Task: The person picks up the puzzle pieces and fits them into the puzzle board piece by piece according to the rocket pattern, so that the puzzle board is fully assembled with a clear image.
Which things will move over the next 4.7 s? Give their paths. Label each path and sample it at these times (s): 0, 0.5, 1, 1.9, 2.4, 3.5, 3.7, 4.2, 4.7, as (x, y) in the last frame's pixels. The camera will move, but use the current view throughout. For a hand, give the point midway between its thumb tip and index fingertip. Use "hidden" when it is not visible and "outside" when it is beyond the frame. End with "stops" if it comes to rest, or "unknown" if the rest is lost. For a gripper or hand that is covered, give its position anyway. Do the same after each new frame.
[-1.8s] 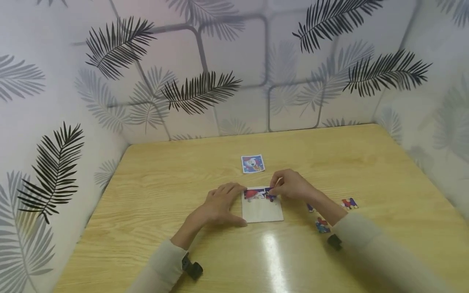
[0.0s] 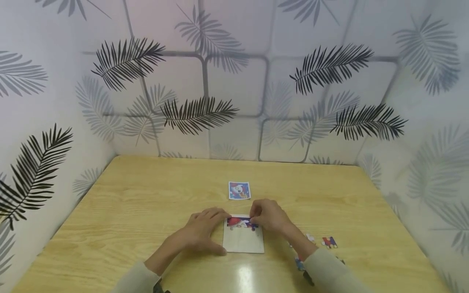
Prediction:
right hand: (251, 214) (253, 209) (267, 205) (287, 206) (295, 208) (294, 222) (293, 226) stops

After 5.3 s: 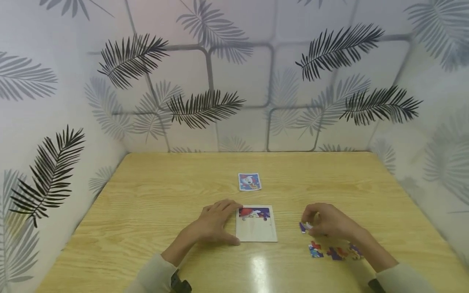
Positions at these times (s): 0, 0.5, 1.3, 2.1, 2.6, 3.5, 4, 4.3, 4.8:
purple and white edge puzzle piece: (305, 227) (305, 227) (296, 222) (275, 216) (267, 217) (256, 215) (249, 219) (246, 220) (244, 220)
right hand: (302, 222) (301, 221) (293, 214) (275, 209) (264, 210) (257, 209) (252, 211) (249, 213) (246, 212)

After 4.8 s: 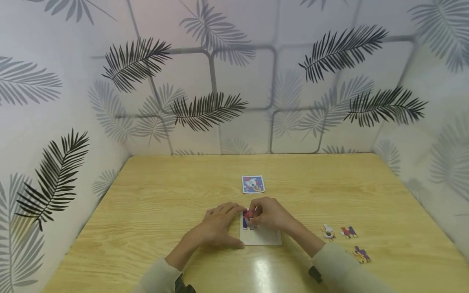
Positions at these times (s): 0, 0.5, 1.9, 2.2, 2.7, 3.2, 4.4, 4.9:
right hand: (250, 215) (249, 214) (247, 215) (248, 215) (249, 215) (249, 215) (257, 206) (263, 204)

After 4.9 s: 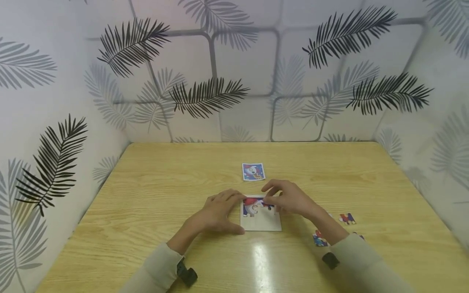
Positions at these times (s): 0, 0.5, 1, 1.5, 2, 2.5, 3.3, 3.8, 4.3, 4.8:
right hand: (263, 193) (272, 193) (282, 193) (289, 195) (299, 196) (311, 198) (319, 211) (321, 213) (321, 210) (321, 206)

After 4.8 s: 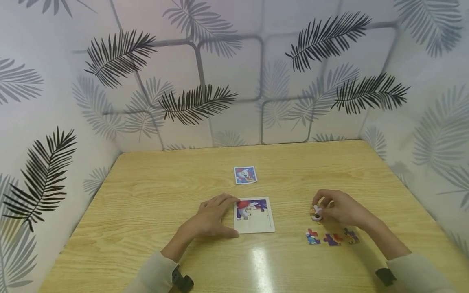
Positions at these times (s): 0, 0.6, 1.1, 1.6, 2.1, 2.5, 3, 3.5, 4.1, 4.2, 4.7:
white puzzle piece with black spot: (317, 213) (313, 212) (304, 205) (295, 203) (285, 202) (282, 202) (278, 203) (270, 204) (258, 212) (256, 212) (252, 213)
right hand: (311, 204) (309, 202) (300, 196) (291, 194) (282, 193) (280, 193) (277, 195) (271, 196) (259, 202) (258, 203) (255, 204)

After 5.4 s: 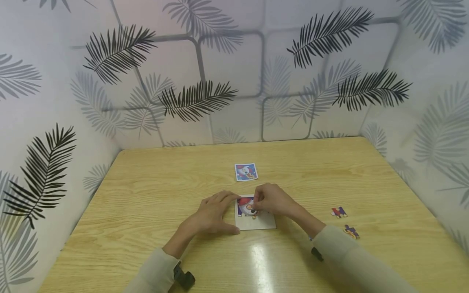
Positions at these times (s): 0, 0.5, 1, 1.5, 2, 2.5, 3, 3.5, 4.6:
right hand: (254, 201) (255, 202) (254, 202) (255, 199) (262, 192) (280, 188) (299, 190) (313, 194) (334, 205)

